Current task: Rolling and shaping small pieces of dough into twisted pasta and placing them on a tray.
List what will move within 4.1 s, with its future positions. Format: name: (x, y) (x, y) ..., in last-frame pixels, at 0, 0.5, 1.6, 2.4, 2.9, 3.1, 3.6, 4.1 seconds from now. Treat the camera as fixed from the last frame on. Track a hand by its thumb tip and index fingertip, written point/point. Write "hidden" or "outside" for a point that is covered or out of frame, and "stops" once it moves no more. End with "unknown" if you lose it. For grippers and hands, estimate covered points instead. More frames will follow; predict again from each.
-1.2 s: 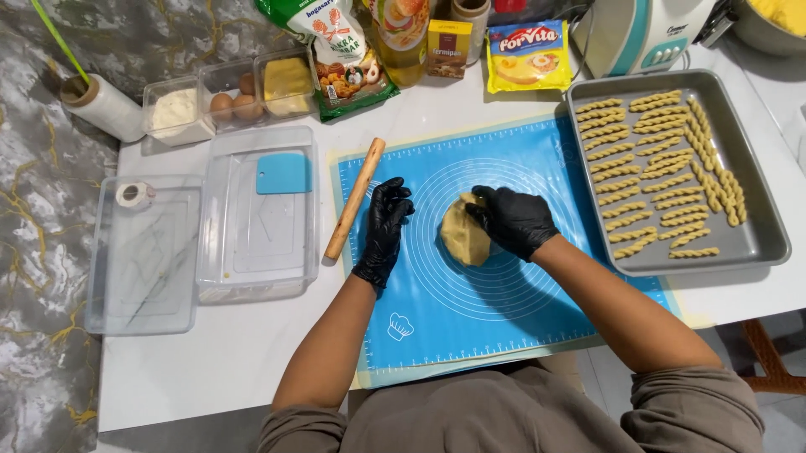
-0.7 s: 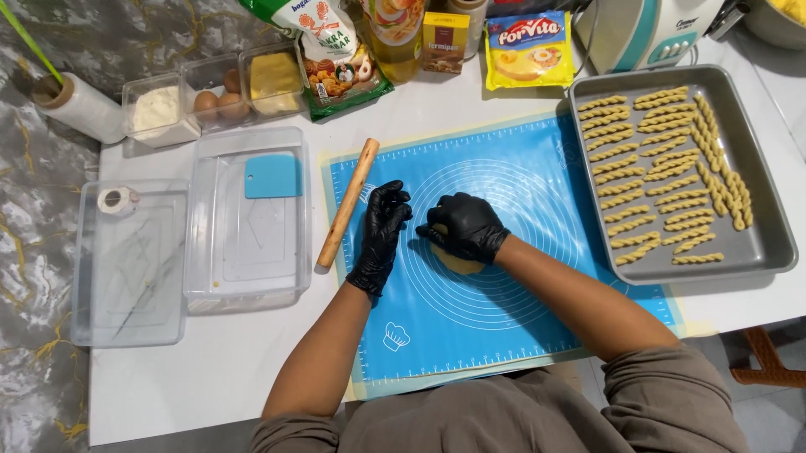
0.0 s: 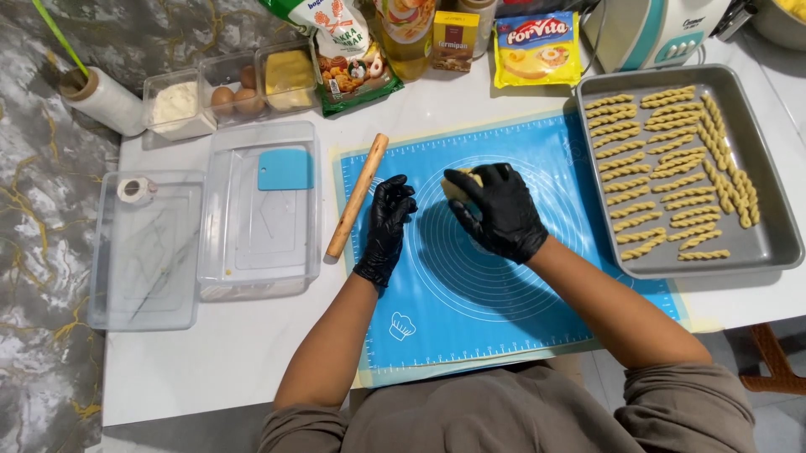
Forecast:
lump of pale yellow dough: (466, 190) (460, 220) (466, 198) (459, 221) (475, 202) (472, 223) (465, 234) (464, 232)
right hand: (455, 202)/(446, 172) (438, 205)/(429, 175) (456, 205)/(453, 192) (435, 211)/(447, 201) (474, 178)/(475, 176) (489, 209)/(489, 199) (431, 222)/(438, 223) (428, 209)/(437, 208)

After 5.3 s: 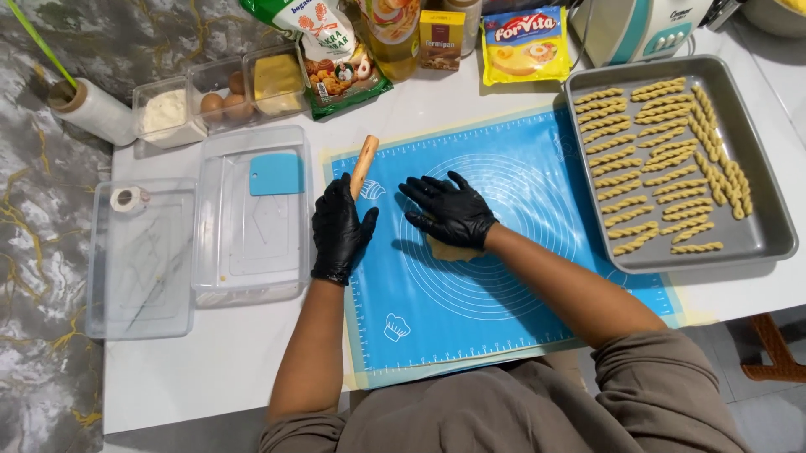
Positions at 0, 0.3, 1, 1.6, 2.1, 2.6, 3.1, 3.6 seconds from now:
wooden rolling pin: (351, 198) (367, 194) (447, 208) (445, 208) (446, 194) (444, 193) (446, 197) (446, 202)
left hand: (376, 208)/(346, 176) (362, 205)/(367, 175) (430, 187)/(417, 161) (423, 185)/(416, 157) (415, 159)/(406, 129) (415, 163)/(404, 134) (424, 173)/(407, 142) (425, 181)/(406, 152)
right hand: (405, 217)/(398, 188) (454, 157)/(437, 145) (470, 183)/(472, 178) (465, 180)/(453, 144) (457, 149)/(459, 108) (458, 149)/(460, 121) (463, 160)/(463, 136) (462, 173)/(464, 149)

